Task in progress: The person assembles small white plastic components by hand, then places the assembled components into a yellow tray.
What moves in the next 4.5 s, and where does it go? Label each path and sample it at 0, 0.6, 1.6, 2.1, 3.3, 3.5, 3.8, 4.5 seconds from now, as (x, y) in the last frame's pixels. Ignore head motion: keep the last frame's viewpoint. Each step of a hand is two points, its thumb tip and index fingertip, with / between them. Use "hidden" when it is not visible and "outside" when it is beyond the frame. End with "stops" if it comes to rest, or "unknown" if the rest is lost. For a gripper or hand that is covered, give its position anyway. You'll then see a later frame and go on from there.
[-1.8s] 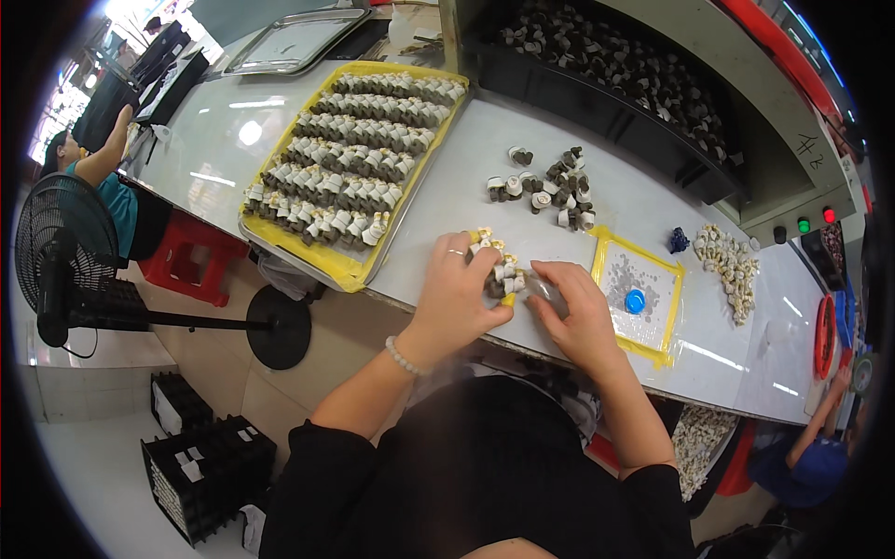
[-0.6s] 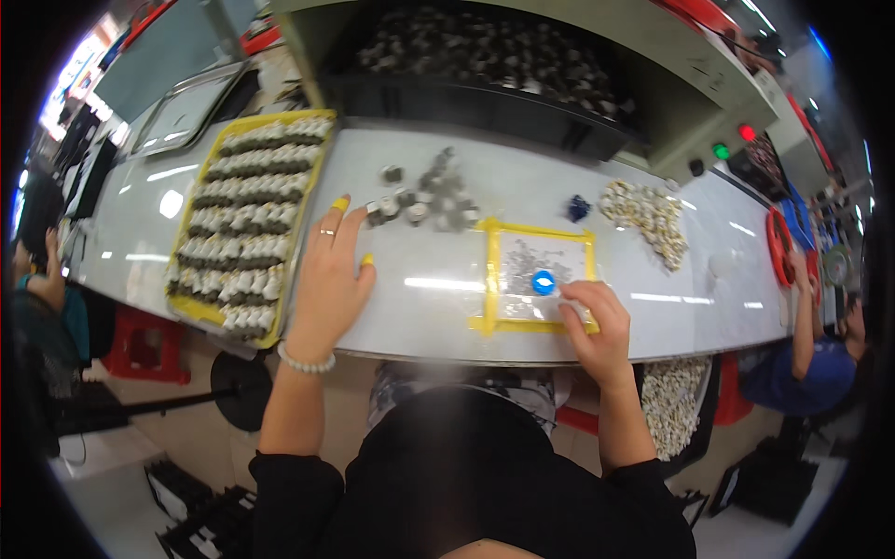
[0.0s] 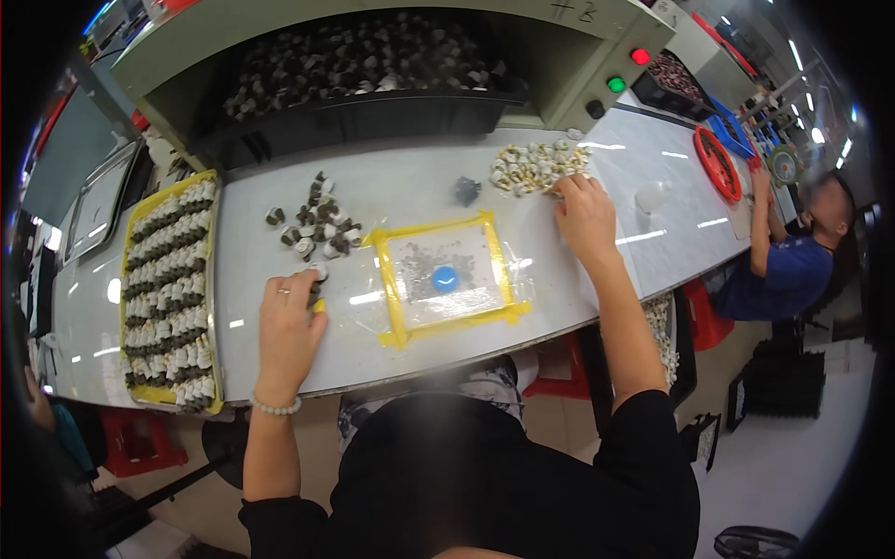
white and dark plastic body: (316, 279) (384, 320) (416, 323) (423, 321) (397, 339) (289, 370) (169, 422) (167, 395)
small white and gold plastic piece: (558, 189) (522, 236) (474, 278) (451, 279) (415, 326) (295, 350) (165, 409) hidden
small white and gold plastic piece: hidden hidden hidden hidden hidden (591, 207) (566, 204) (517, 257)
left hand: (311, 311)/(311, 274) (375, 324)/(377, 296) (414, 336)/(406, 307) (414, 336)/(411, 309) (397, 355)/(388, 331) (297, 390)/(275, 374) (181, 433)/(165, 425) (171, 396)/(148, 379)
right hand: (567, 202)/(564, 189) (530, 247)/(513, 221) (484, 283)/(477, 264) (463, 285)/(455, 271) (541, 238)/(543, 224) (583, 216)/(588, 204) (560, 215)/(561, 205) (522, 266)/(515, 245)

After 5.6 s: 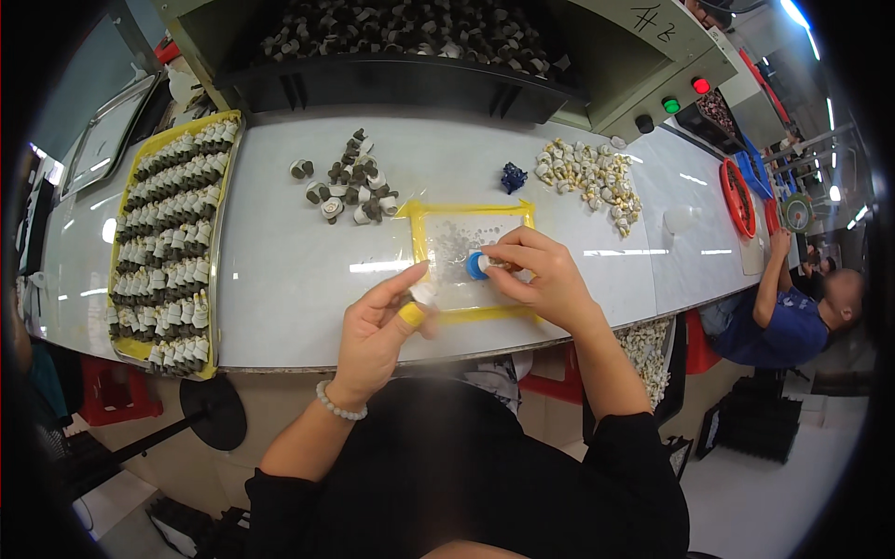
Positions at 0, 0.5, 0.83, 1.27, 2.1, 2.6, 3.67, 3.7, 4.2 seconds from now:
white and dark plastic body: (420, 293) (440, 295) (446, 301) (190, 334) (152, 366) hidden hidden hidden hidden
small white and gold plastic piece: (484, 263) (462, 288) (459, 295) (196, 308) (151, 353) hidden hidden hidden hidden
white and dark plastic body: (331, 210) (331, 210) (331, 210) (331, 210) (331, 210) (331, 210) (384, 295) (384, 296) (413, 302)
small white and gold plastic piece: hidden hidden hidden (629, 218) (588, 225) (547, 254) (483, 261) stops
left hand: (420, 309)/(424, 274) (429, 304)/(432, 281) (433, 312)/(437, 291) (193, 353)/(173, 334) (148, 374)/(143, 361) (168, 338)/(152, 318) (389, 303)/(389, 275) (390, 303)/(392, 275) (397, 297)/(413, 274)
right hand: (496, 270)/(487, 253) (474, 294)/(463, 271) (472, 304)/(462, 284) (623, 224)/(632, 214) (588, 235)/(592, 220) (550, 261)/(552, 244) (491, 271)/(485, 253) (492, 272)/(485, 254) (497, 272)/(493, 253)

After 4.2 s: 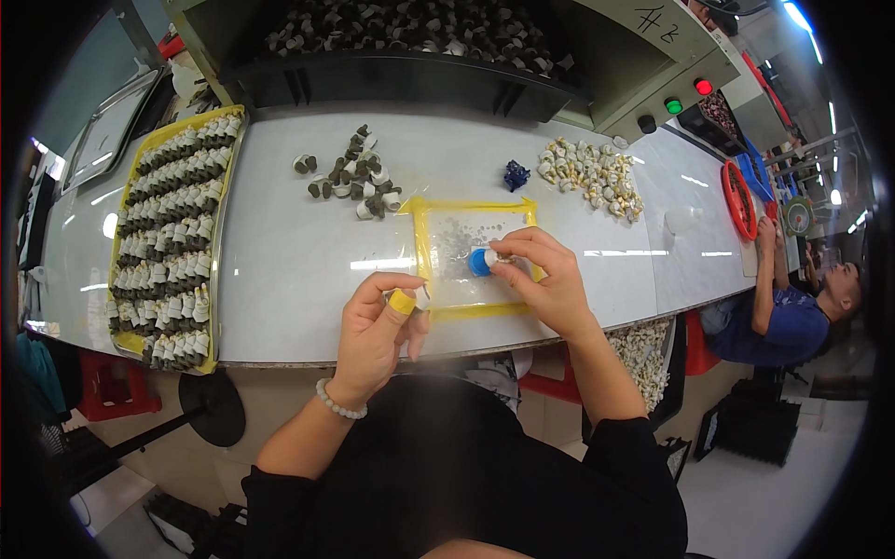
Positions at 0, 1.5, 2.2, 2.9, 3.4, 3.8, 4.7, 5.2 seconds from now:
white and dark plastic body: (415, 298) (444, 300) (143, 343) hidden hidden hidden hidden hidden
small white and gold plastic piece: (491, 257) (459, 292) (143, 331) hidden hidden hidden hidden hidden
white and dark plastic body: hidden hidden hidden (364, 194) (385, 267) (411, 288) (434, 294) (435, 293)
small white and gold plastic piece: hidden hidden hidden (613, 211) (580, 215) (542, 237) (525, 261) (525, 274)
left hand: (399, 293)/(415, 271) (432, 303)/(433, 293) (138, 350)/(133, 341) (374, 227)/(375, 199) (385, 271)/(385, 242) (399, 292)/(406, 268) (419, 298)/(428, 276) (427, 303)/(428, 277)
right hand: (498, 270)/(495, 250) (467, 306)/(459, 286) (524, 274)/(516, 253) (610, 219)/(616, 201) (578, 227)/(578, 202) (540, 261)/(537, 241) (533, 271)/(530, 250) (540, 291)/(534, 275)

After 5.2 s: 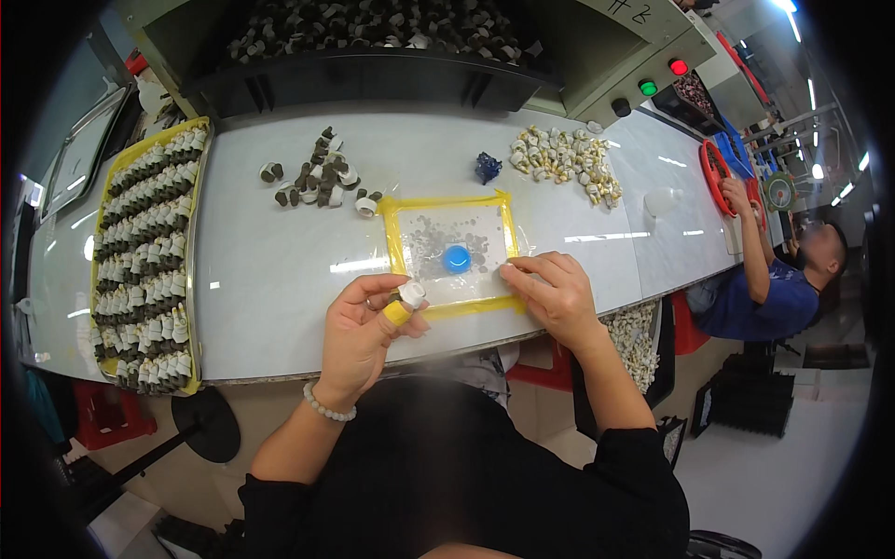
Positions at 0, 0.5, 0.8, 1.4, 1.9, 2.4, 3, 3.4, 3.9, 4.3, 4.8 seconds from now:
white and dark plastic body: (411, 295) (415, 294) (417, 295) (425, 298) (430, 304) (130, 352) (111, 376) (121, 365) hidden hidden hidden
small white and gold plastic piece: (503, 268) (468, 258) (459, 258) (445, 289) (444, 298) (127, 334) (109, 365) (120, 354) hidden hidden hidden
white and dark plastic body: (287, 197) (287, 197) (287, 197) (287, 197) (287, 197) (287, 197) (287, 197) (287, 197) (287, 197) (288, 206) (345, 275)
small white and gold plastic piece: hidden hidden hidden hidden hidden (546, 170) (555, 180) (555, 183) (509, 234) (512, 246) (463, 255)
left hand: (403, 305)/(403, 279) (407, 305)/(406, 277) (407, 308)/(406, 280) (410, 309)/(412, 285) (416, 314)/(416, 295) (142, 372)/(120, 355) (111, 387)/(102, 374) (120, 376)/(114, 362) (239, 282)/(222, 243) (293, 222)/(290, 199) (333, 272)/(347, 256)
right hand: (519, 284)/(512, 269) (481, 267)/(472, 248) (476, 267)/(463, 250) (459, 300)/(444, 273) (462, 302)/(448, 283) (546, 175)/(546, 170) (558, 187)/(553, 179) (555, 195)/(552, 188) (517, 246)/(511, 228) (521, 256)/(520, 240) (478, 261)/(465, 245)

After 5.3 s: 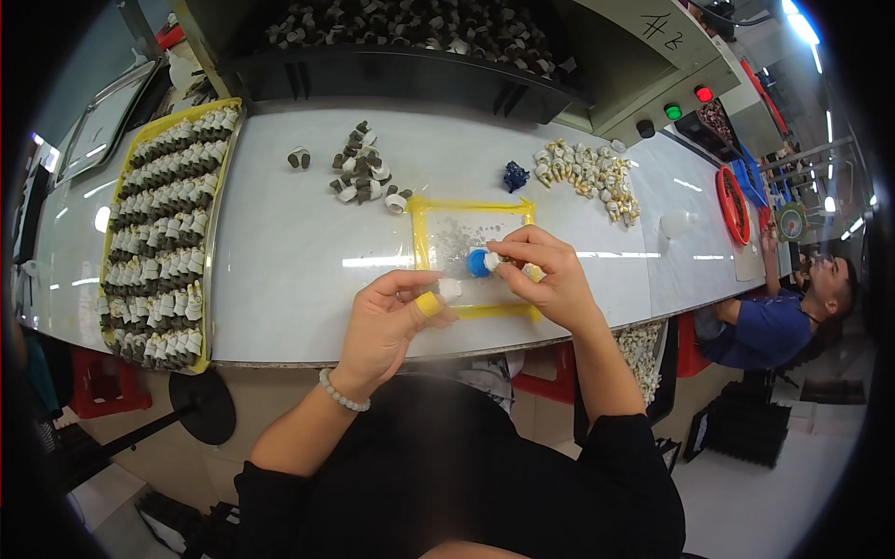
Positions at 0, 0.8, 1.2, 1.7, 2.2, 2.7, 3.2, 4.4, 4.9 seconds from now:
yellow tray of assembled components: (165, 233) (165, 233) (165, 233) (165, 233) (165, 233) (165, 233) (159, 248) (94, 259) (53, 272)
white and dark plastic body: (446, 289) (451, 298) (252, 292) (108, 345) (117, 331) hidden hidden hidden hidden
small white and gold plastic piece: (492, 261) (464, 292) (269, 272) (107, 333) (118, 320) hidden hidden hidden hidden
small white and gold plastic piece: hidden hidden hidden (551, 175) (557, 193) (561, 208) (553, 201) (556, 200) (560, 204)
left hand: (429, 295)/(435, 274) (440, 302)/(445, 284) (249, 314)/(238, 286) (109, 358)/(103, 345) (119, 343)/(112, 324) (124, 374)/(126, 364) (163, 371)/(167, 354) (183, 189)/(181, 169) (101, 240)/(99, 212)
right hand: (505, 271)/(492, 248) (477, 300)/(463, 273) (549, 181)/(553, 164) (557, 182)/(555, 169) (562, 199)/(561, 185) (562, 216)/(561, 200) (559, 211)/(558, 195) (562, 212)/(561, 195) (567, 213)/(564, 197)

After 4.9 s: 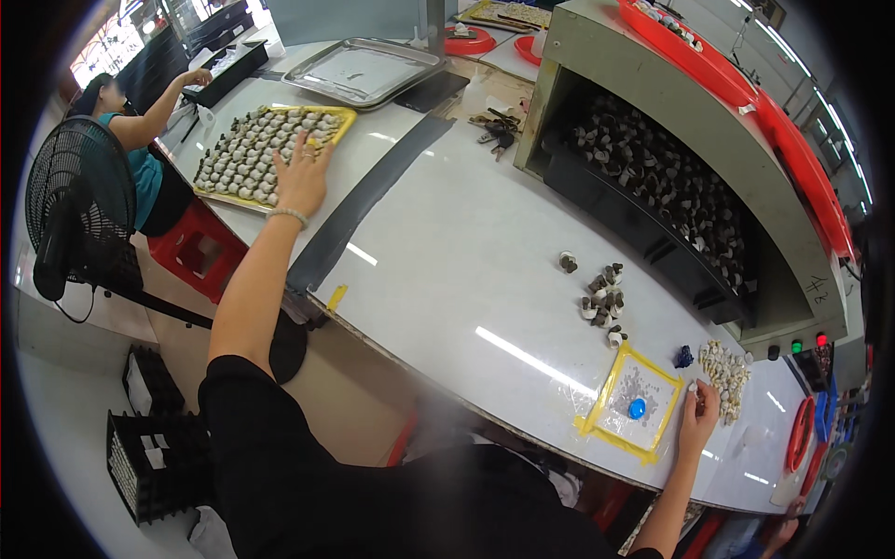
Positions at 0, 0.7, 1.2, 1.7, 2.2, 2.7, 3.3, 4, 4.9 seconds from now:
empty metal tray: (364, 71) (367, 73) (353, 96) (410, 273) (449, 267) stops
white and dark plastic body: (615, 337) (615, 337) (615, 337) (615, 337) (615, 337) (609, 333) (587, 395) (619, 414) (607, 431)
small white and gold plastic piece: (692, 387) (690, 393) (690, 388) (687, 387) (684, 387) (681, 390) (637, 406) (641, 410) (614, 433)
left hand: (318, 168)/(330, 143) (355, 97)/(353, 104) (265, 143)/(271, 133) (280, 286)/(289, 270) (358, 259)/(354, 232) (590, 350)/(615, 338) (586, 388)/(596, 381) (607, 418)/(613, 400) (589, 430)/(596, 415)
right hand: (692, 396)/(697, 384) (690, 402)/(696, 390) (689, 398)/(695, 387) (685, 396)/(692, 384) (683, 395)/(689, 382) (679, 399)/(686, 385) (639, 414)/(643, 401) (643, 420)/(647, 403) (633, 427)/(634, 411)

